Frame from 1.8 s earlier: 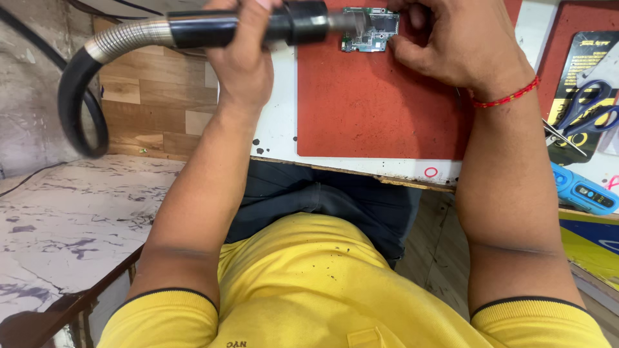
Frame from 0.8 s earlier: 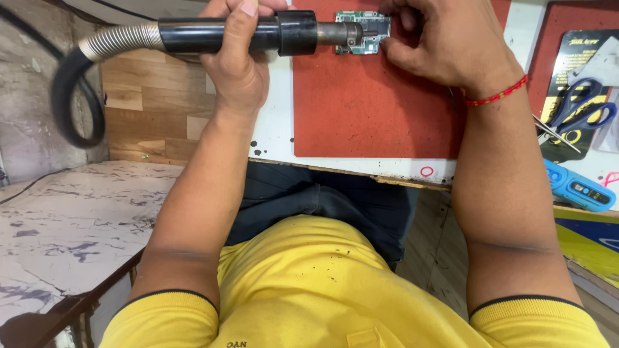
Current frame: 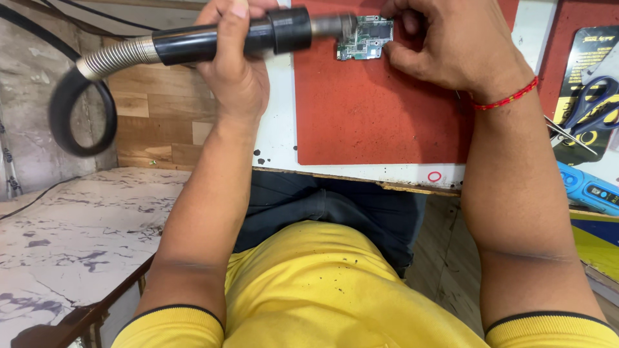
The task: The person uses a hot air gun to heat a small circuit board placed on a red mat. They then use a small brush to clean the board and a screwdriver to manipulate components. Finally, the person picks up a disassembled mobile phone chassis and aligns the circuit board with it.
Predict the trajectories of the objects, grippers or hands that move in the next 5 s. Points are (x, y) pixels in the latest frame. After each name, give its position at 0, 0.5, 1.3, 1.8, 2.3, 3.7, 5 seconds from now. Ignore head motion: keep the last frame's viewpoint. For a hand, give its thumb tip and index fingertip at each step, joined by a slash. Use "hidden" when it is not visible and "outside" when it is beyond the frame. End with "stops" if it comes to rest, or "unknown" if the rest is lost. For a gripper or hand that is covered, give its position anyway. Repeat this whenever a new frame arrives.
black hot air gun with hose: (235, 39) (240, 40) (244, 45) (233, 37) (239, 38) (253, 50) (248, 59)
left hand: (234, 5)/(248, 15) (243, 11)/(255, 20) (248, 15)/(264, 27) (233, 6)/(247, 13) (250, 9)/(261, 21) (264, 21)/(271, 30) (249, 23)/(262, 34)

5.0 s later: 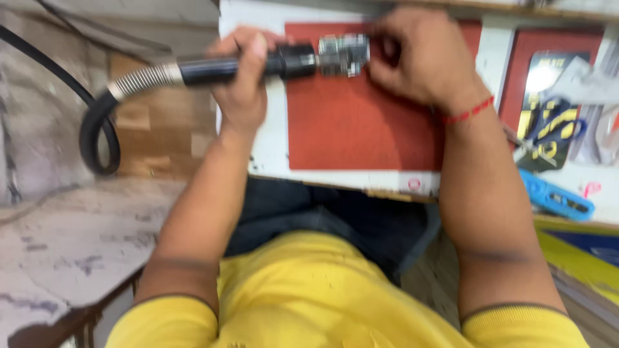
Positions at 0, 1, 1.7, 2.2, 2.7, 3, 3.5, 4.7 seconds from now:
black hot air gun with hose: (250, 67) (247, 55) (247, 52) (246, 61) (254, 62) (247, 55) (245, 54) (254, 41)
left hand: (252, 36)/(262, 46) (258, 33)/(271, 41) (262, 33)/(274, 39) (259, 37)/(264, 47) (261, 34)/(268, 44) (261, 32)/(274, 41) (256, 29)/(268, 33) (266, 13)/(276, 29)
right hand: (375, 60)/(372, 33) (375, 58)/(374, 37) (378, 59)/(376, 40) (378, 58)/(372, 41) (379, 59)/(375, 41) (378, 56)/(375, 38) (376, 53)/(373, 34) (363, 60)/(356, 29)

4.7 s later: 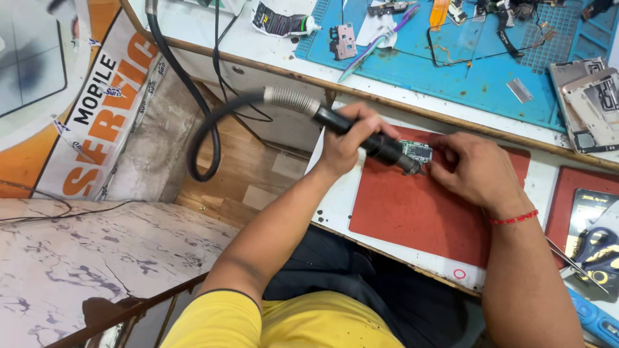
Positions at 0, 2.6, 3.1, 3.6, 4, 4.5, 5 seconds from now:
black hot air gun with hose: (360, 133) hidden hidden (379, 114) (387, 114) (383, 111) (382, 111)
right hand: (435, 164)/(433, 141) (447, 164)/(464, 158) (449, 164)/(451, 145) stops

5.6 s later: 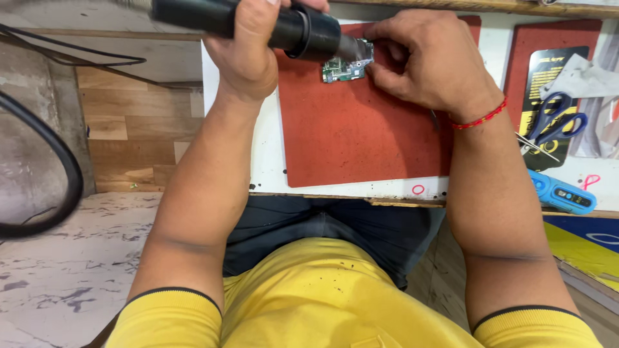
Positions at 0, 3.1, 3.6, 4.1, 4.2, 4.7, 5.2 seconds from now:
black hot air gun with hose: (253, 21) hidden hidden (259, 31) (255, 29) (269, 28) (260, 31)
right hand: (379, 66)/(371, 39) (373, 66)/(363, 39) (375, 62)/(367, 40) (369, 63)/(362, 37) (366, 64)/(359, 37) (365, 72)/(354, 37) (359, 78)/(346, 43)

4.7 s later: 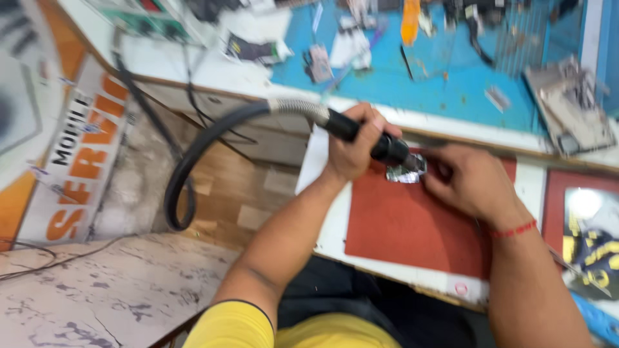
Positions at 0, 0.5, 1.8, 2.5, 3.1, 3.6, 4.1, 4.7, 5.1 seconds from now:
black hot air gun with hose: (366, 137) (359, 138) (355, 138) stops
left hand: (379, 118)/(378, 132) (375, 122)/(374, 136) (370, 127)/(369, 141) (368, 123)/(366, 137) (364, 119)/(364, 131) (364, 120)/(364, 133) (365, 125)/(373, 134) stops

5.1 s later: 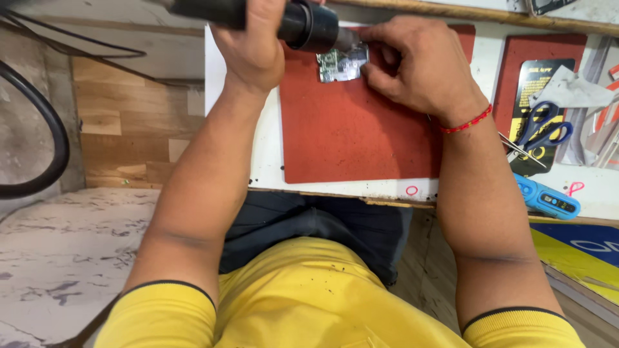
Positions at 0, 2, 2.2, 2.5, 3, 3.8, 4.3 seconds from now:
black hot air gun with hose: (261, 14) (273, 32) (276, 34) (268, 30) (267, 26) (260, 28) (255, 28)
left hand: outside/(295, 2) (274, 14)/(273, 34) (282, 12)/(284, 33) (267, 11)/(271, 27) (281, 7)/(285, 24) unknown

